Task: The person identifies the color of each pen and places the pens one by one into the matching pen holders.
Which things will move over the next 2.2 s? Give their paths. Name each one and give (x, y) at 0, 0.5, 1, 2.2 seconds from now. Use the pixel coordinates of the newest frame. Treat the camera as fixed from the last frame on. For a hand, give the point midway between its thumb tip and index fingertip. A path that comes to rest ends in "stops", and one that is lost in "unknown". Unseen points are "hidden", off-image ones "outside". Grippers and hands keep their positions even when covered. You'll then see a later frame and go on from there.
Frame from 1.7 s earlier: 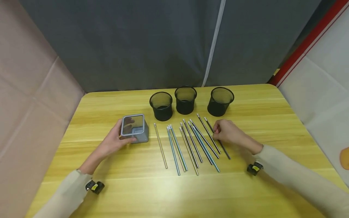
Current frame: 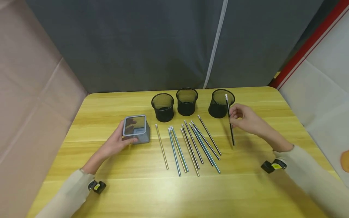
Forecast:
black pencil: (230, 120) (235, 110) (242, 102) (248, 88)
right hand: (231, 118) (236, 110) (244, 102) (250, 88)

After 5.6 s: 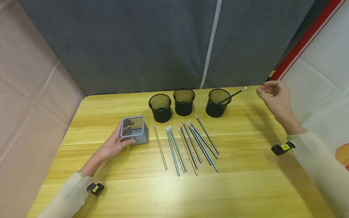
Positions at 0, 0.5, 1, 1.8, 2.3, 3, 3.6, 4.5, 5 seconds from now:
right hand: (261, 88) (255, 102) (246, 110) (235, 117) (226, 120) (213, 126) (206, 127) stops

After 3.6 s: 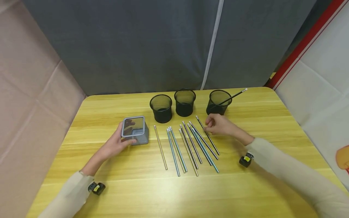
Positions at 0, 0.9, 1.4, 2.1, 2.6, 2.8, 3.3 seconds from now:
black pencil: (208, 135) (209, 135) (210, 134) (213, 125) (214, 123) (215, 122) (216, 114)
right hand: (206, 128) (205, 129) (207, 127) (210, 118) (211, 117) (212, 115) (215, 108)

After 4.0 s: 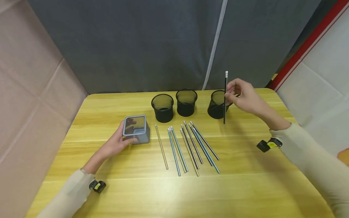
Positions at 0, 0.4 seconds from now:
black pencil: (225, 97) (232, 89)
right hand: (227, 93) (235, 84)

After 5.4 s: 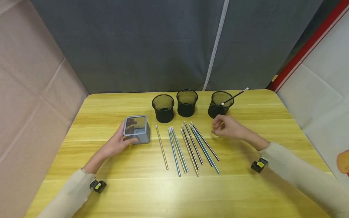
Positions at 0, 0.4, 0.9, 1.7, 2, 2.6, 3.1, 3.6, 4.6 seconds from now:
dark pencil: (205, 141) (205, 141) (205, 141) (206, 140) (207, 141) (205, 131) (202, 121) (200, 107) (197, 83)
right hand: (214, 130) (210, 134) (206, 138) (205, 139) (206, 139) (205, 131) (203, 121) (202, 109) (197, 87)

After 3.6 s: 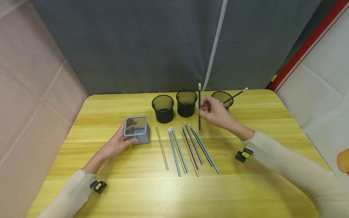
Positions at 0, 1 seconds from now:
dark pencil: (200, 107) (197, 83)
right hand: (201, 109) (197, 87)

